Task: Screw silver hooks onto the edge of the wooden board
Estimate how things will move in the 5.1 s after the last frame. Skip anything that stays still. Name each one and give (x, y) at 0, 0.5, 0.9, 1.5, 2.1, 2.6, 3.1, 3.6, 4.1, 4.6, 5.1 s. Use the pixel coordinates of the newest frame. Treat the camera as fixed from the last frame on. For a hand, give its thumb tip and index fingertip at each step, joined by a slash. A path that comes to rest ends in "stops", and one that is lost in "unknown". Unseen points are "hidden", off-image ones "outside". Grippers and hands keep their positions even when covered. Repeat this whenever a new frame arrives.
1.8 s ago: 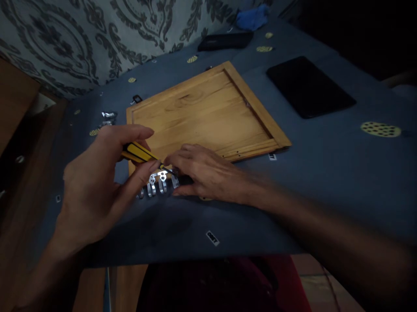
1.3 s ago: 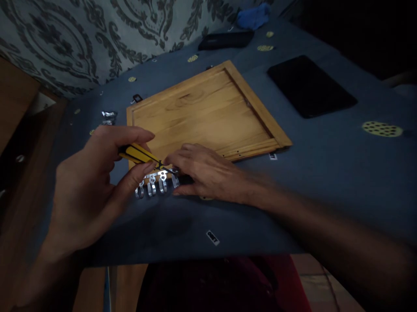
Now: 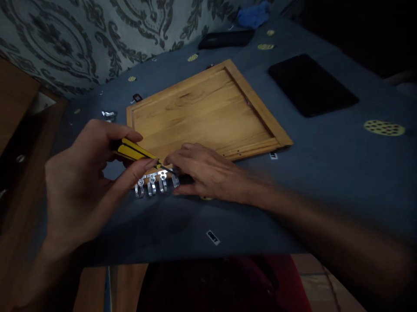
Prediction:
yellow and black screwdriver: (143, 156) (143, 158) (141, 161) (140, 160) (149, 164) (147, 163) (151, 161) (150, 163) (129, 154) (140, 158) (143, 163)
left hand: (149, 160)/(139, 138) (146, 163)/(142, 145) (141, 163)/(139, 151) (137, 166)/(138, 153) (152, 172)/(147, 168) (161, 164)/(142, 163) (158, 165)/(151, 154) (157, 168)/(156, 161) (123, 160)/(127, 146) (139, 163)/(143, 151) (150, 168)/(140, 160)

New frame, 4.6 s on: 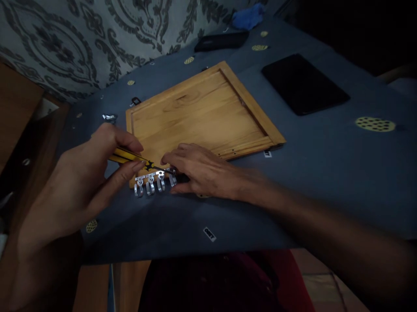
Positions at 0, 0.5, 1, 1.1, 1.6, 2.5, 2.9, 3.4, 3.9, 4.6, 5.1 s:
yellow and black screwdriver: (137, 159) (140, 163) (147, 164) (148, 165) (150, 165) (139, 165) (135, 165) (138, 163) (140, 163) (144, 166) (146, 165)
left hand: (136, 163)/(139, 151) (146, 167)/(137, 160) (154, 171)/(149, 173) (156, 170)/(150, 176) (155, 169)/(150, 177) unknown

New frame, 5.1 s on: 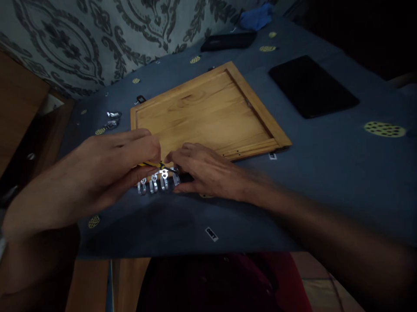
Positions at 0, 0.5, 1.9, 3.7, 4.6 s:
yellow and black screwdriver: (152, 163) (137, 159) (153, 162) hidden (130, 161)
left hand: (157, 169)/(151, 175) (136, 166)/(142, 166) (158, 165)/(151, 170) unknown
right hand: (172, 189)/(168, 169) (172, 189)/(168, 168) (172, 189)/(168, 170) (173, 190)/(167, 167) (176, 192)/(162, 157)

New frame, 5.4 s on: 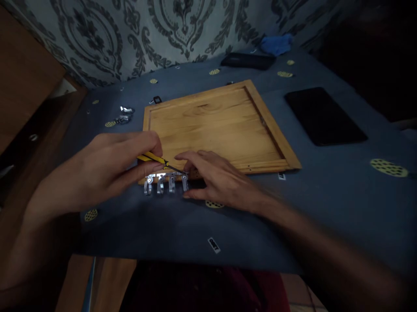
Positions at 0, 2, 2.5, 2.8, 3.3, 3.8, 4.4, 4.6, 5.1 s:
yellow and black screwdriver: (157, 159) (163, 146) (160, 153) (160, 155) (159, 157) (159, 155) (166, 155) (173, 154) (174, 150)
left hand: (164, 166)/(156, 160) (173, 150)/(162, 147) (173, 157)/(158, 153) (183, 163)/(160, 160) (186, 168)/(155, 159) (186, 166)/(154, 158) (195, 165)/(160, 159) (190, 163)/(167, 163) (193, 153)/(166, 158)
right hand: (182, 195)/(174, 162) (181, 194)/(175, 162) (181, 194)/(174, 162) (181, 194)/(175, 163) (181, 195)/(175, 163) (181, 194)/(175, 164) (181, 193)/(178, 169) (181, 194)/(178, 171) (180, 193)/(175, 167)

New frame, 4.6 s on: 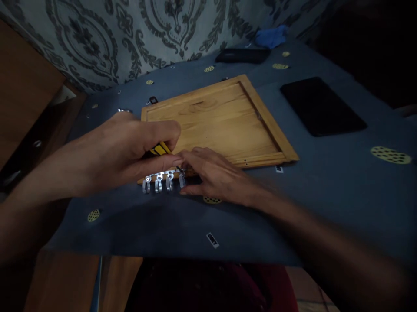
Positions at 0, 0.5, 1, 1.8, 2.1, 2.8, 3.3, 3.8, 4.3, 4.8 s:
yellow and black screwdriver: (166, 151) (166, 147) (170, 146) (172, 144) (167, 144) (136, 144) (135, 136) (163, 145) (166, 144) (166, 144)
left hand: (181, 159)/(161, 160) (184, 148)/(159, 156) (186, 151)/(161, 155) (183, 147)/(170, 152) (176, 145)/(163, 151) (143, 129)/(130, 141) (136, 120)/(127, 133) (159, 145)/(158, 145) (145, 134)/(148, 136) (123, 130)/(118, 124)
right hand: (179, 191)/(175, 169) (178, 191)/(172, 165) (178, 190)/(173, 167) (178, 191)/(174, 167) (178, 191)/(173, 166) (179, 192)/(173, 163) (187, 161)/(183, 148) (190, 161)/(186, 154) (194, 155)/(190, 154) (195, 158)/(193, 158)

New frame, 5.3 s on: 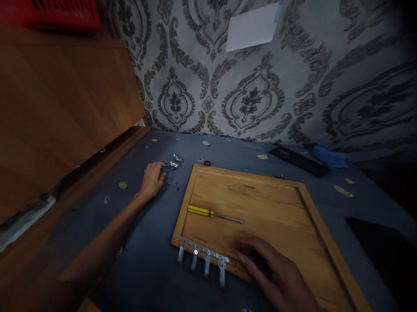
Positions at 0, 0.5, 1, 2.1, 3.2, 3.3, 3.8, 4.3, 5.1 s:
silver metal hook: (167, 166) (167, 166) (166, 166) (201, 197) (251, 291) (254, 298) (241, 294) (242, 288) (242, 287)
right hand: (239, 252)/(234, 247) (239, 250)/(234, 246) (238, 250)/(233, 245) (238, 252)/(234, 236) (250, 304)/outside (252, 310)/outside (239, 303)/(239, 311) (233, 292)/(234, 307) (234, 291)/(233, 307)

